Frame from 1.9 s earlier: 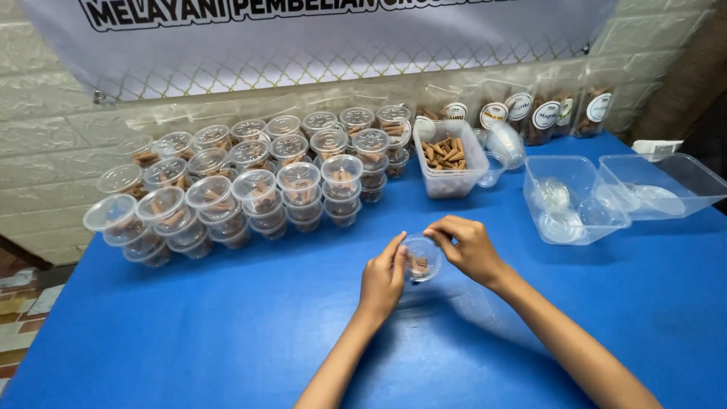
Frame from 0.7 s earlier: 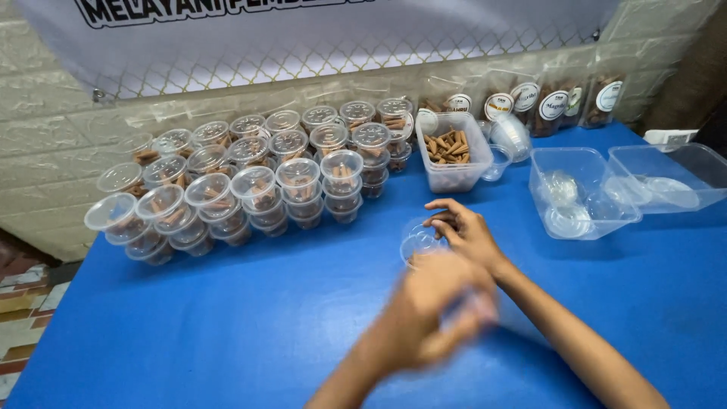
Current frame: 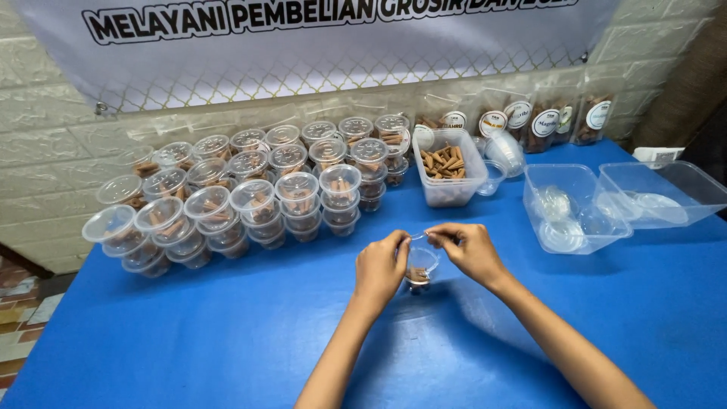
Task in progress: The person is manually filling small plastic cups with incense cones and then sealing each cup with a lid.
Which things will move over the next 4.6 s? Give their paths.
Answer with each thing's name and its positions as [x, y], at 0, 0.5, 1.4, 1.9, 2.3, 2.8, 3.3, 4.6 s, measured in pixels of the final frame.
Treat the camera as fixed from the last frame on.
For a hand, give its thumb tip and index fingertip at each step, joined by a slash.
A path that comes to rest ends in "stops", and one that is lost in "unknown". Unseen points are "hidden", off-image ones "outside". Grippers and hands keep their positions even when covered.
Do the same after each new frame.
small clear plastic cup: [418, 272] [418, 272] [420, 276] [418, 275] [419, 274] [418, 272] [411, 260] [400, 193]
clear round plastic lid: [418, 240] [421, 243] [419, 266] [417, 265] [417, 261] [419, 263] [412, 249] [400, 186]
left hand: [407, 243]/[408, 241] [414, 243]/[416, 236] [407, 294]/[415, 268] [411, 286]/[409, 279] [419, 283]/[417, 276] [416, 291]/[410, 255] [401, 276]/[401, 249] [402, 283]/[399, 264]
right hand: [431, 236]/[424, 234] [429, 241]/[424, 238] [440, 265]/[422, 260] [435, 289]/[419, 273] [432, 275]/[420, 272] [417, 292]/[412, 243] [415, 269]/[415, 249] [410, 287]/[402, 269]

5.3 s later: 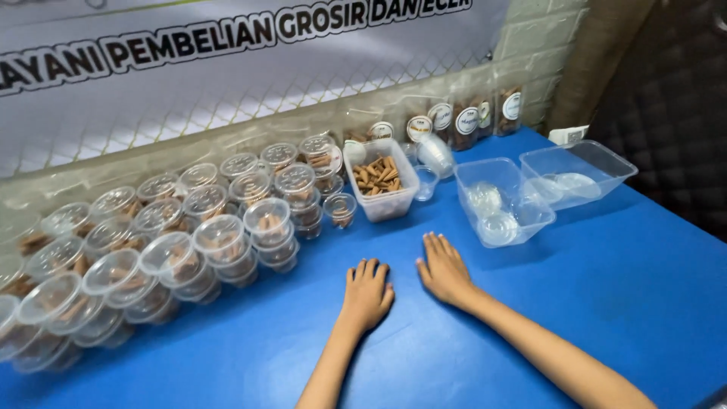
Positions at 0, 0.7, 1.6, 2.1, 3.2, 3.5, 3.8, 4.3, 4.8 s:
small clear plastic cup: [425, 182] [429, 177] [397, 213] [389, 250] [378, 246] stops
pinch of brown incense cones: hidden hidden hidden hidden hidden [374, 178] [369, 227] [376, 245] [385, 259]
left hand: [390, 286]/[388, 270] [387, 265]/[384, 257] [382, 266]/[360, 231] [403, 282]/[376, 231] [394, 261]/[365, 228] stops
right hand: [420, 261]/[424, 238] [426, 189]/[426, 188] [403, 212]/[404, 209] [392, 262]/[391, 263] [373, 195]/[365, 185] [376, 181]/[364, 164] [376, 234]/[358, 207] [380, 254]/[372, 243] [359, 165]/[368, 172]

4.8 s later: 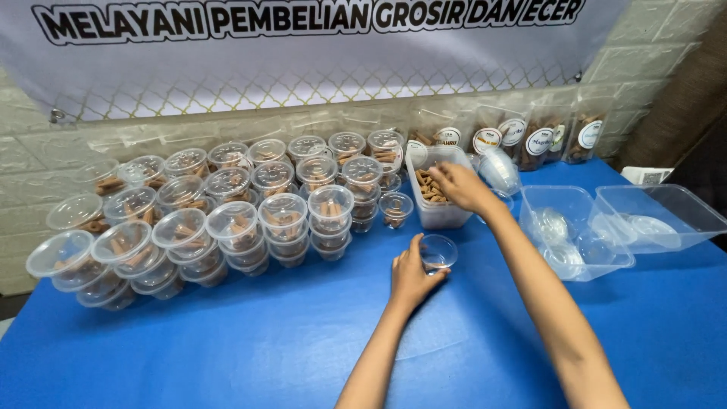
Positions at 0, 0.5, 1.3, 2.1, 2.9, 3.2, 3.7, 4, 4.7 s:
pinch of brown incense cones: hidden hidden [435, 241] [435, 259] [436, 257] [436, 258] hidden hidden hidden
pinch of brown incense cones: hidden hidden hidden hidden hidden [428, 189] [431, 212] [434, 227] [438, 258]
left hand: [446, 274]/[422, 234] [447, 274]/[423, 235] [446, 280]/[423, 234] [446, 279]/[423, 234] [447, 279]/[424, 234] [447, 279]/[424, 234] [447, 279]/[422, 236] [448, 278]/[427, 252] [447, 279]/[424, 234]
right hand: [429, 167]/[433, 176] [415, 189]/[423, 201] [438, 253]/[435, 236] [431, 211]/[427, 209] [409, 191]/[422, 200] [411, 191]/[434, 214] [416, 218]/[420, 234] [421, 242]/[402, 231] [438, 177]/[436, 182]

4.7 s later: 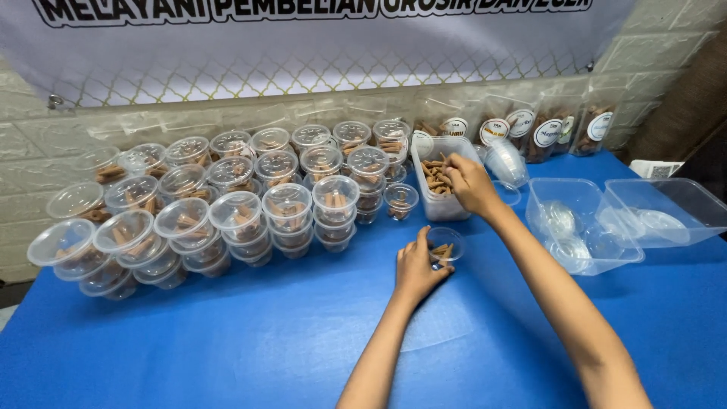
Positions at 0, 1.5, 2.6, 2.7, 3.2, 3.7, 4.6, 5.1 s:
small clear plastic cup: [443, 248] [445, 249] [550, 304] [558, 304] [565, 312] [566, 312] [490, 289] [470, 285]
clear round plastic lid: hidden hidden hidden hidden hidden [557, 226] [511, 252] [470, 269]
pinch of brown incense cones: [443, 251] [443, 254] [545, 309] [556, 308] [565, 315] [564, 316] [491, 290] [471, 287]
left hand: [452, 272]/[429, 227] [454, 273]/[432, 228] [549, 333]/[540, 279] [562, 333]/[550, 276] [564, 340]/[554, 283] [565, 342]/[556, 283] [492, 313]/[476, 257] [464, 273]/[458, 268]
right hand: [445, 169]/[442, 174] [440, 211]/[449, 198] [561, 309]/[554, 302] [581, 297]/[576, 287] [550, 225]/[561, 202] [558, 252]/[560, 232] [518, 232]/[513, 234] [479, 258]/[470, 253]

